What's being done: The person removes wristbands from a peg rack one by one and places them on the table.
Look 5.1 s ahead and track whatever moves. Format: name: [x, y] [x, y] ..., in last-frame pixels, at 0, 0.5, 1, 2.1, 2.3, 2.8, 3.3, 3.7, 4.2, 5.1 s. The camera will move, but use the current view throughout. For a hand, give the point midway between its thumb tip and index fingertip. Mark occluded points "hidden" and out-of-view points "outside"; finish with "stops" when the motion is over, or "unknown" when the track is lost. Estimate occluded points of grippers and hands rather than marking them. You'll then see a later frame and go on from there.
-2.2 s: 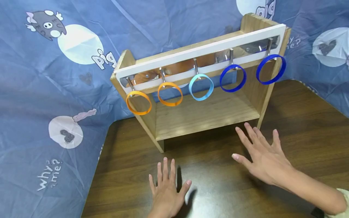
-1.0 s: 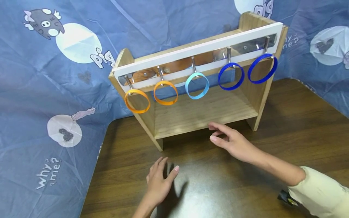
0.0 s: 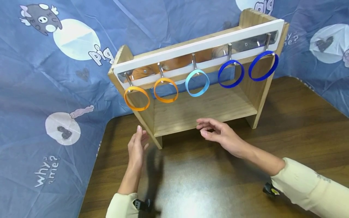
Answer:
orange wristband: [137, 99] [137, 99] [137, 99] [136, 100] [136, 101] [136, 104] [130, 118] [142, 125] [151, 131] [172, 150]
right hand: [197, 126] [197, 120] [185, 115] [142, 105] [141, 107] [141, 108] [138, 114] [148, 121] [157, 127] [173, 143]

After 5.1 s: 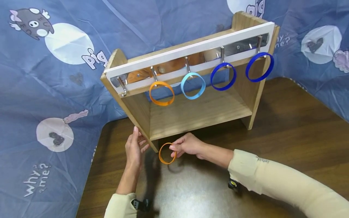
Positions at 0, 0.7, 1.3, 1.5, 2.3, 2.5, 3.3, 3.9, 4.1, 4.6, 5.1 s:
orange wristband: [167, 153] [172, 156] stops
orange wristband: [162, 93] [162, 93] [162, 93] [162, 93] [162, 93] [162, 93] [160, 94] [156, 98] [152, 102] [159, 115] [169, 127]
right hand: [169, 146] [172, 151] [175, 147] [175, 144] [172, 131] [172, 121] [168, 101] [165, 101] [162, 102] [169, 112] [177, 121]

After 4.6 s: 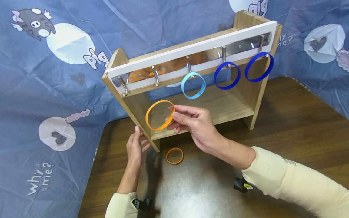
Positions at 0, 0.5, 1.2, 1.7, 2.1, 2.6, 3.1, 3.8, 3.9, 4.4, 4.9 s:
orange wristband: [160, 115] [170, 127] [186, 148] [193, 150] stops
right hand: [170, 112] [178, 121] [190, 141] [195, 143] [196, 146] [197, 144] [196, 134] [196, 112] [196, 109] [196, 95] [196, 93]

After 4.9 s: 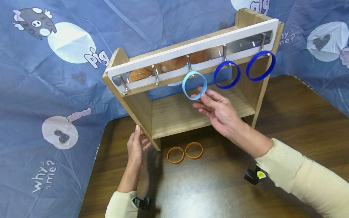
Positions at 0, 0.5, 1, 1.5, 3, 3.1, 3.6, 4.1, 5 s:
light blue wristband: [195, 85] [192, 91] [193, 97] [196, 109] [208, 142] [209, 142] [212, 144] stops
right hand: [197, 92] [195, 92] [197, 96] [200, 107] [211, 136] [212, 136] [213, 139] [214, 137] [213, 124]

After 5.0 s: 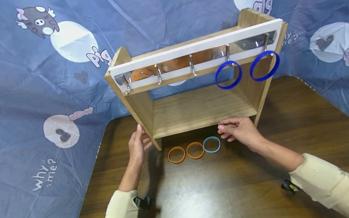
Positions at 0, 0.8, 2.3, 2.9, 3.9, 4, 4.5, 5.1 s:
dark blue wristband: [228, 75] [230, 75] [232, 87] [223, 120] [231, 142] stops
right hand: [215, 125] [228, 86] [237, 91] [229, 119] [232, 137] [232, 138] [234, 129] [236, 117]

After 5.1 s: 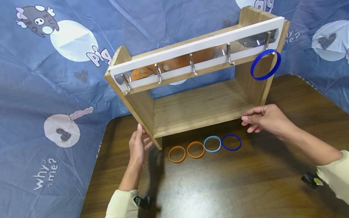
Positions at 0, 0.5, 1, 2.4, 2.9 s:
dark blue wristband: [266, 65] [266, 65] [267, 65] [256, 105] [251, 131]
right hand: [237, 116] [251, 93] [263, 75] [259, 103] [253, 127]

